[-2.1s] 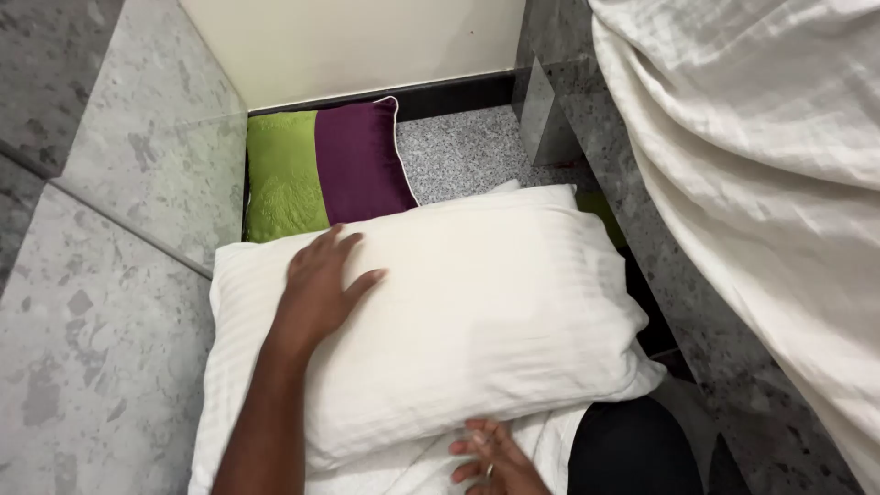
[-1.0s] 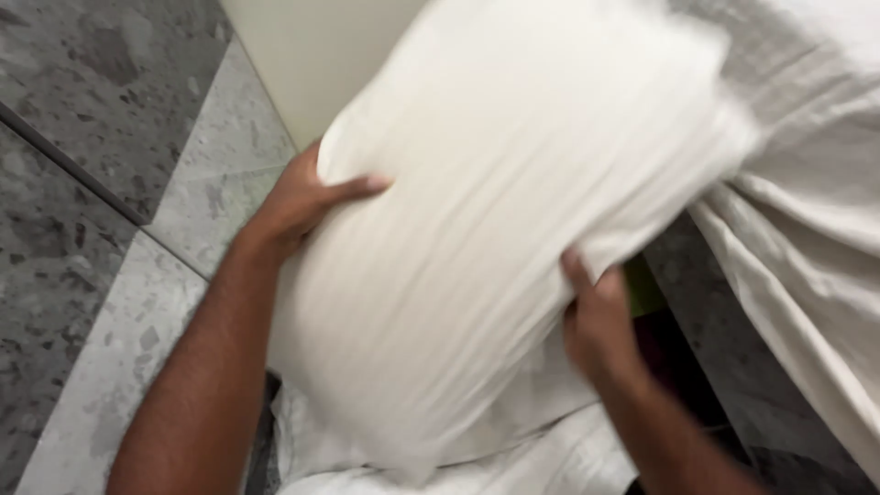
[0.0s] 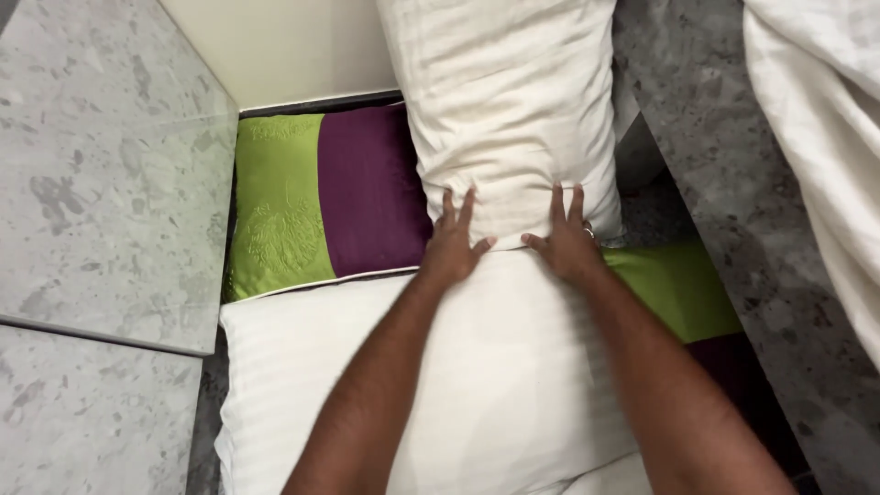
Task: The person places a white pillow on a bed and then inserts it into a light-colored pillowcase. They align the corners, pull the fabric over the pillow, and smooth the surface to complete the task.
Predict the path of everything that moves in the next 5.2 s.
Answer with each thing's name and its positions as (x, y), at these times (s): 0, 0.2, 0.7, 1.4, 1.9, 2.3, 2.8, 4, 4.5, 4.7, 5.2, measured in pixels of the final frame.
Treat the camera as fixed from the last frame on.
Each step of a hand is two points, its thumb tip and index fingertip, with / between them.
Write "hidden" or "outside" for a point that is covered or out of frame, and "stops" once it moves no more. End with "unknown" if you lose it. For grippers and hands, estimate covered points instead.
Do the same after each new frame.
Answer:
wrinkled white pillow: (506, 89) (508, 105) (518, 107) (494, 127) stops
left hand: (495, 239)/(466, 182) (494, 252)/(470, 233) (485, 266)/(477, 240) (453, 452)/(414, 386) outside/(395, 391) outside/(436, 452) outside/(353, 444) (284, 445)/(233, 422) (413, 457)/(389, 405) (390, 445)/(348, 393) (336, 444)/(277, 412)
right hand: (518, 241)/(557, 183) (529, 244)/(573, 208) (496, 263)/(535, 218) (471, 443)/(506, 362) (469, 484)/(512, 387) (521, 490)/(543, 385) outside/(503, 415) (524, 378)/(557, 328) (411, 449)/(414, 386) (433, 426)/(458, 355) (500, 385)/(542, 335)

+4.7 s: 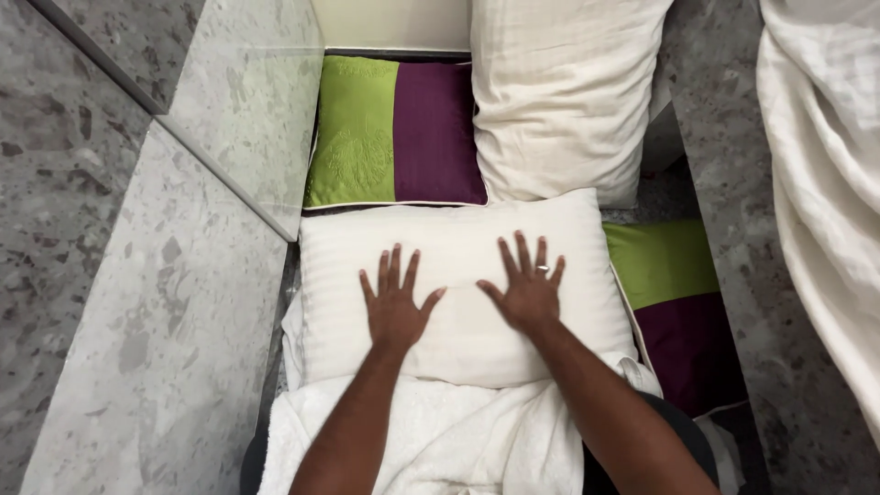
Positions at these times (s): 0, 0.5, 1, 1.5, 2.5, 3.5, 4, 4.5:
green and purple cushion with cream back: (677, 301) (677, 301) (669, 270) (676, 291) (648, 259) (488, 300) (488, 223) (485, 330)
left hand: (444, 292)/(417, 251) (409, 278)/(368, 250) (581, 265)/(584, 240) (597, 253)/(602, 249) (573, 251)/(577, 238) (391, 272)/(390, 281) (353, 253)/(354, 241) (311, 255)/(348, 231)
right hand: (477, 285)/(501, 239) (529, 265)/(567, 236) (615, 267)/(633, 242) (646, 269)/(646, 267) (597, 255)/(606, 255) (589, 249)/(611, 248) (601, 243)/(609, 207) (682, 258)/(638, 260)

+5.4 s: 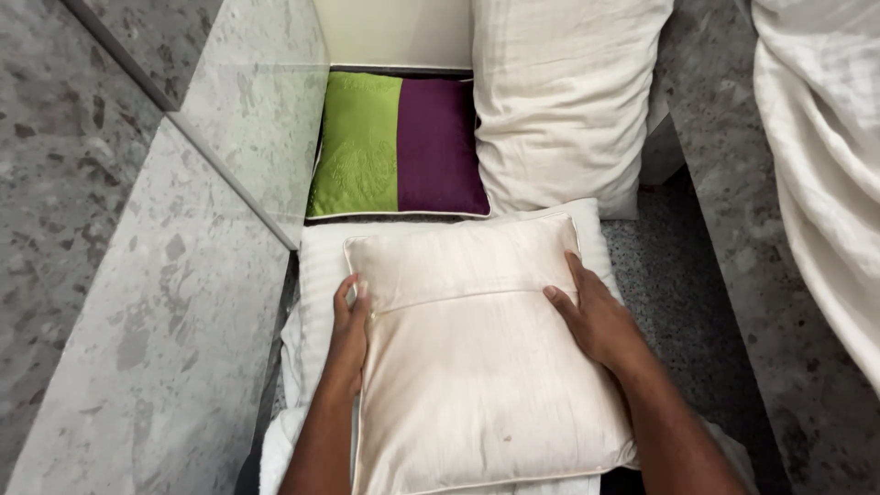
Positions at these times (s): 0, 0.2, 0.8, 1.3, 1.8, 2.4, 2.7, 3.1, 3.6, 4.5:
left hand: (363, 297)/(353, 278) (346, 275)/(350, 282) (369, 277)/(378, 308) (365, 276)/(383, 307) (367, 278)/(381, 304) (368, 277)/(383, 310) (367, 274)/(380, 298) (365, 295)/(361, 296) (381, 323)/(381, 308) (378, 318)/(378, 309)
right hand: (547, 288)/(573, 251) (544, 287)/(580, 237) (406, 330)/(411, 320) (379, 322)/(391, 306) (384, 316)/(395, 317) (384, 305)/(394, 308) (388, 306)/(396, 307) (407, 311)/(404, 297) (407, 318)/(403, 298) (387, 321)/(393, 305)

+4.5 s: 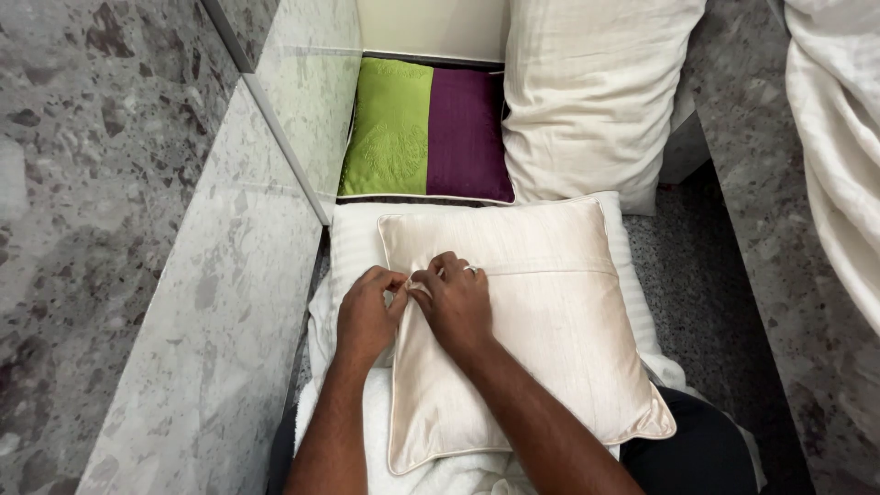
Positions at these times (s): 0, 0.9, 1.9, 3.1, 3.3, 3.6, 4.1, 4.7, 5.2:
left hand: (405, 290)/(404, 282) (406, 293)/(408, 287) (409, 296)/(404, 285) (399, 268)/(402, 301) (399, 266)/(399, 299) (396, 265)/(391, 293) (459, 295)/(454, 275) (457, 285)/(459, 274) (465, 294)/(462, 274)
right hand: (413, 293)/(419, 279) (414, 290)/(423, 278) (419, 287)/(427, 286) (418, 286)/(426, 283) (434, 280)/(442, 282) (469, 272)/(479, 275) (491, 285)/(497, 281) (480, 290)/(483, 272) (473, 285)/(474, 269)

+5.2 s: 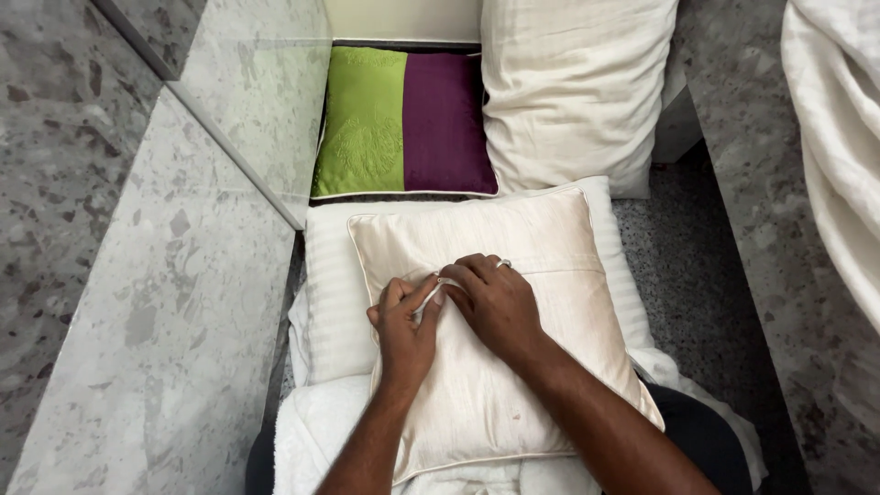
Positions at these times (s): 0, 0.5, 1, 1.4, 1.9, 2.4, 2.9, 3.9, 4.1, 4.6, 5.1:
right hand: (447, 289)/(447, 273) (452, 293)/(451, 273) (471, 301)/(476, 283) (469, 301)/(478, 262) (452, 290)/(454, 271) (450, 283)/(454, 273) (464, 285)/(463, 272) (469, 284)/(470, 271) (466, 283)/(469, 271) (456, 284)/(462, 271) (465, 284)/(475, 273)

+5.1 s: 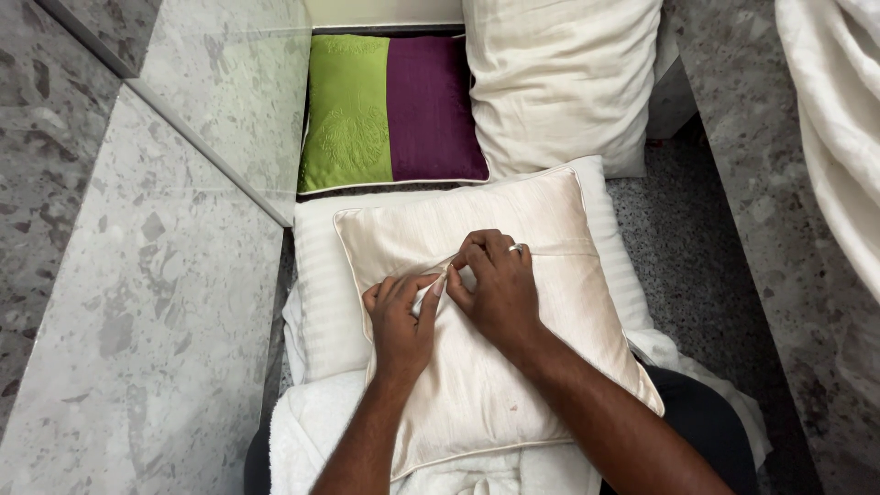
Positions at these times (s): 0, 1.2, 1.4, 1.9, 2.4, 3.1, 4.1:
left hand: (440, 286)/(438, 280) (480, 311)/(469, 266) (478, 313)/(467, 267) (477, 313)/(468, 267) (478, 311)/(468, 267) (551, 288)/(542, 245) (551, 253)/(542, 215)
right hand: (454, 273)/(463, 261) (491, 260)/(500, 251) (494, 260)/(503, 253) (519, 253)/(529, 250) (568, 246)/(577, 241) (576, 241)/(582, 240) (589, 246)/(603, 245)

